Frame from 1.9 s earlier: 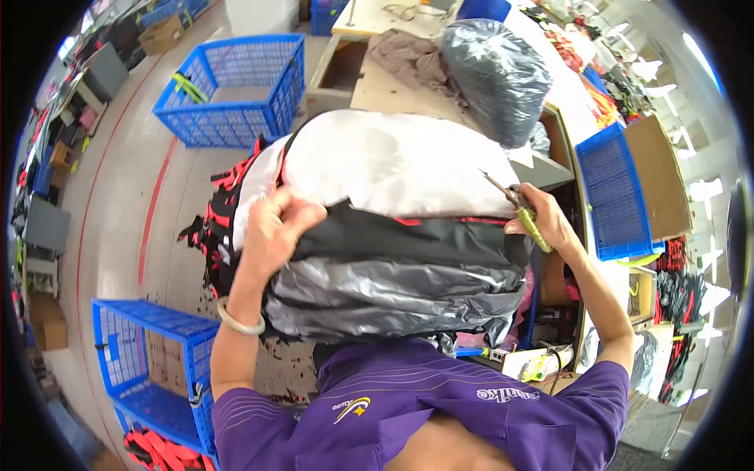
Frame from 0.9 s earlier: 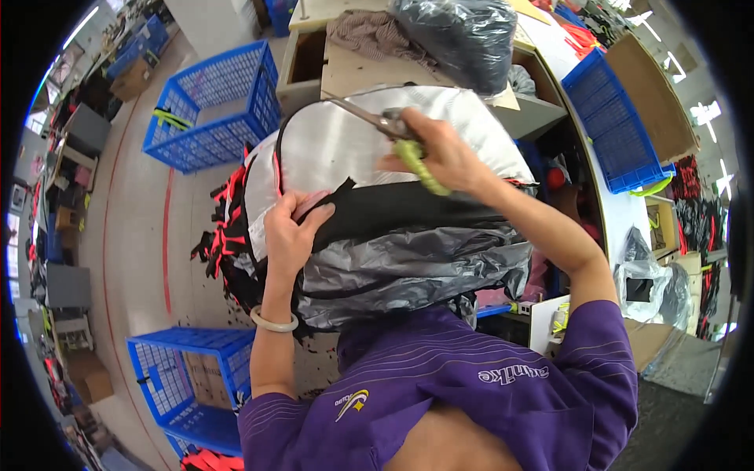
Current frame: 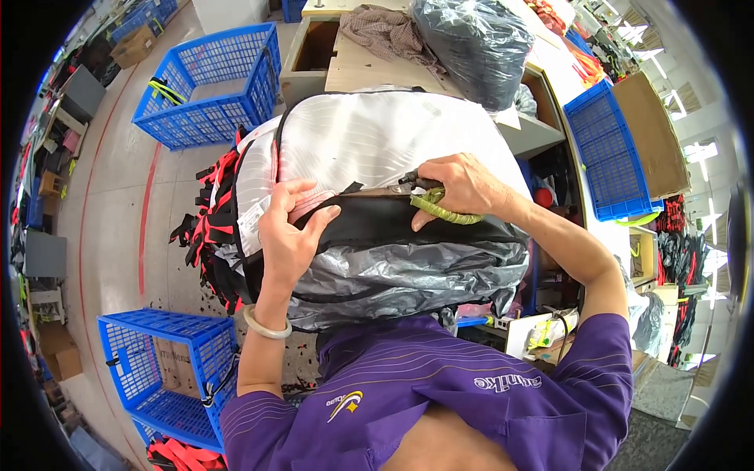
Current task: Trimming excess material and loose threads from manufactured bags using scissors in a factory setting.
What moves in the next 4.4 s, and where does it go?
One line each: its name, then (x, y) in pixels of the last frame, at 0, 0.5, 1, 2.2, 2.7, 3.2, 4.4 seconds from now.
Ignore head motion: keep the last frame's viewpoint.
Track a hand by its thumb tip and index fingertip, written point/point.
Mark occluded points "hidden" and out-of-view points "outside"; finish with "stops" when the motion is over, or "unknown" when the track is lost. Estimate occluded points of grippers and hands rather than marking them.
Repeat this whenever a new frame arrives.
scissors with green-wrapped handle: (415, 192) (412, 189) (392, 196) hidden (634, 361) (592, 263) (440, 115)
white, black and silver bag with red trim: (395, 210) (393, 206) (392, 209) (436, 85) (619, 238) (552, 239) (552, 239)
white, black and silver bag with red trim: hidden hidden hidden (539, 252) (539, 252) (539, 252) (333, 176)
left hand: (335, 209)/(316, 192) (334, 211)/(295, 170) (333, 218)/(279, 174) (290, 101)/(238, 66) (599, 181)/(601, 180) unknown
right hand: (418, 224)/(441, 187) (416, 226)/(433, 181) (397, 236)/(415, 192) unknown

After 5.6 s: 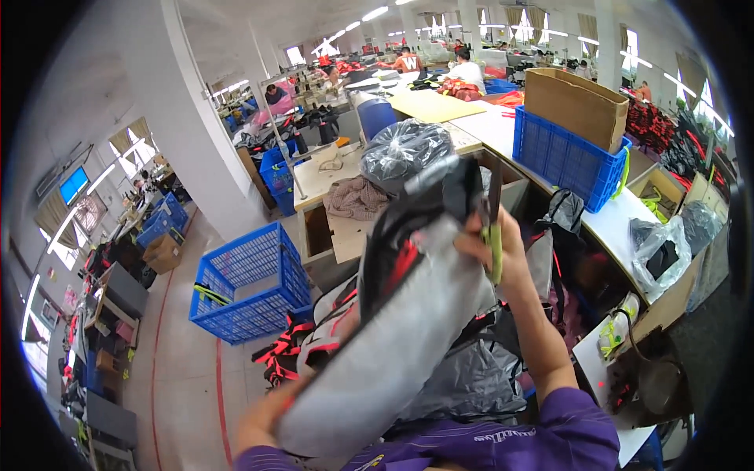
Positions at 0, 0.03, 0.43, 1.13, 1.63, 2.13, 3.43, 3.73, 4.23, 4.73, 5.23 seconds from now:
scissors with green-wrapped handle: (492, 226) (492, 239) (574, 268) (457, 236) (474, 242) (490, 236) (484, 241) (484, 241) (486, 241) (462, 252) (448, 250)
white, black and silver bag with red trim: (395, 324) (401, 328) (402, 328) (411, 332) (421, 338) (445, 323) (458, 330) (456, 328) (456, 328) (454, 332) (448, 333)
left hand: (377, 346)/(376, 336) (402, 322)/(401, 313) (346, 316)/(341, 300) (379, 314)/(372, 279) (392, 282)/(394, 273) (397, 274)/(391, 279) (404, 292)/(404, 293) (404, 291)/(405, 291) (403, 293)/(405, 287) (406, 296)/(406, 283) (398, 299)/(397, 278)
right hand: (463, 242)/(479, 225) (463, 254)/(478, 238) (539, 271)/(558, 267) (443, 255)/(462, 239) (464, 255)/(483, 252) (479, 250)/(493, 241) (492, 244)/(486, 230) (493, 246)/(487, 231) (496, 251)/(490, 231) (483, 267)/(469, 236) (464, 270)/(465, 244)

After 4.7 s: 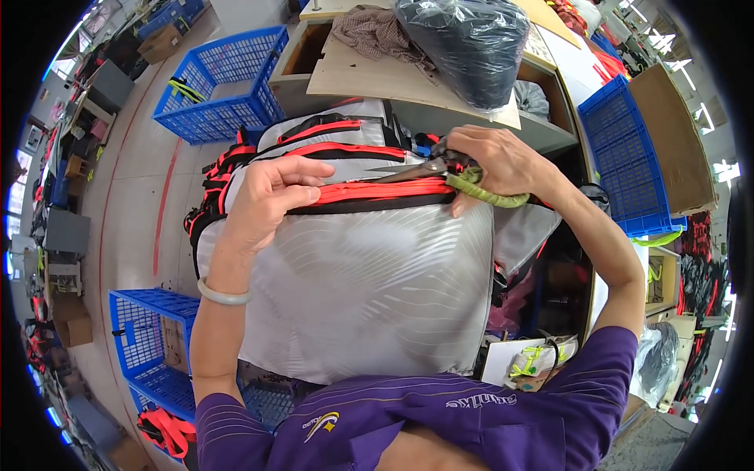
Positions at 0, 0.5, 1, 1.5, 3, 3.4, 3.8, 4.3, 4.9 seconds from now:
scissors with green-wrapped handle: (441, 172) (422, 158) (397, 185) (452, 163) (372, 153) (464, 142) (483, 278) (454, 170) (470, 178)
white, black and silver bag with red trim: (359, 277) (348, 276) (342, 273) (347, 268) (352, 250) (354, 250) (363, 245) (337, 240) (337, 227)
left hand: (317, 196)/(330, 174) (304, 194)/(320, 162) (261, 191)/(270, 191) (293, 148)/(293, 152) (291, 148)/(296, 153) (280, 146)/(280, 150) (286, 171)/(285, 165) (318, 270)/(312, 253) (298, 218)/(295, 208)
right hand: (454, 214)/(466, 156) (426, 202)/(453, 165) (413, 213)/(422, 164) (415, 169)/(428, 138) (372, 192)/(409, 156) (440, 165)/(467, 156) (446, 291)/(464, 274) (409, 200)/(430, 180) (437, 189)/(455, 192)

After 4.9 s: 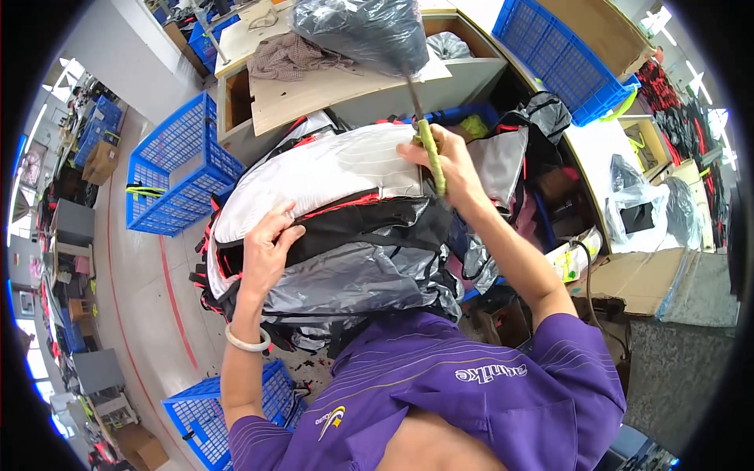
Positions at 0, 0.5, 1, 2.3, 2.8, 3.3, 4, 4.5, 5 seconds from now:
scissors with green-wrapped handle: (423, 130) (444, 157) (443, 152) (405, 157) (385, 158) (315, 208) (370, 207) (363, 201) (344, 215)
white, black and silver bag with red trim: (336, 224) (355, 217) (356, 215) (343, 219) (348, 238) (363, 232) (362, 227) stops
left hand: (299, 234)/(293, 227) (319, 203)/(312, 202) (322, 195)/(318, 201) (331, 215)/(318, 212) (317, 279)/(299, 258) (312, 243)/(295, 239) (299, 242)/(287, 250) (300, 245)/(285, 245) (300, 250)/(261, 235)
right hand: (401, 150)/(418, 147) (461, 181)/(458, 130) (461, 158)/(457, 122) (411, 182)/(423, 150) (382, 213)/(375, 190) (322, 235)/(320, 207) (383, 237)/(385, 189) (370, 234)/(384, 193) (363, 243)/(366, 197)

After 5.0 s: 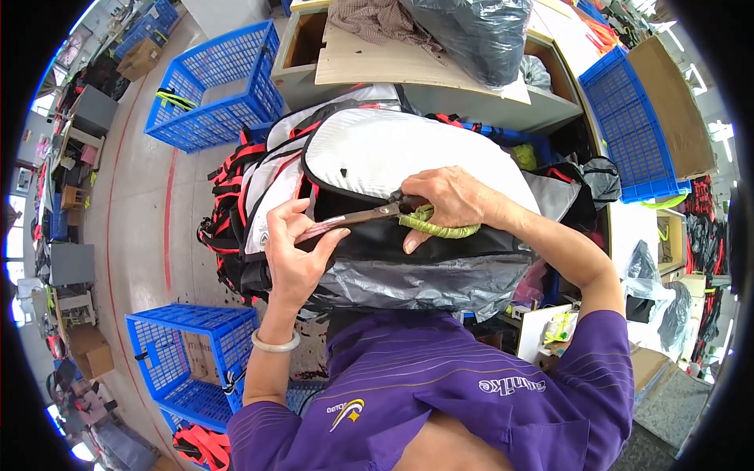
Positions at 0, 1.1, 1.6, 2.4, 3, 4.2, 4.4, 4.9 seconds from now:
scissors with green-wrapped handle: (401, 212) (528, 214) (535, 266) (529, 201) (492, 168) (481, 191) (468, 179) (455, 185)
white, black and silver bag with red trim: (557, 194) (557, 194) (557, 194) (557, 194) (529, 210) (529, 226) (522, 218) (522, 218)
white, black and silver bag with red trim: (401, 218) (387, 196) (412, 197) (395, 206) stops
left hand: (341, 232)/(304, 204) (323, 203)/(335, 145) (389, 214)/(389, 190) (552, 200)/(542, 195) (494, 156)/(497, 151) (475, 183)/(499, 175) (464, 171)/(485, 161) (481, 201)/(473, 168)
right hand: (410, 249)/(428, 201) (513, 213)/(529, 207) (533, 257)/(529, 267) (523, 212)/(522, 213) (559, 189)/(571, 190) (553, 255)/(556, 258) (497, 217)/(506, 214) (492, 218)/(493, 205)

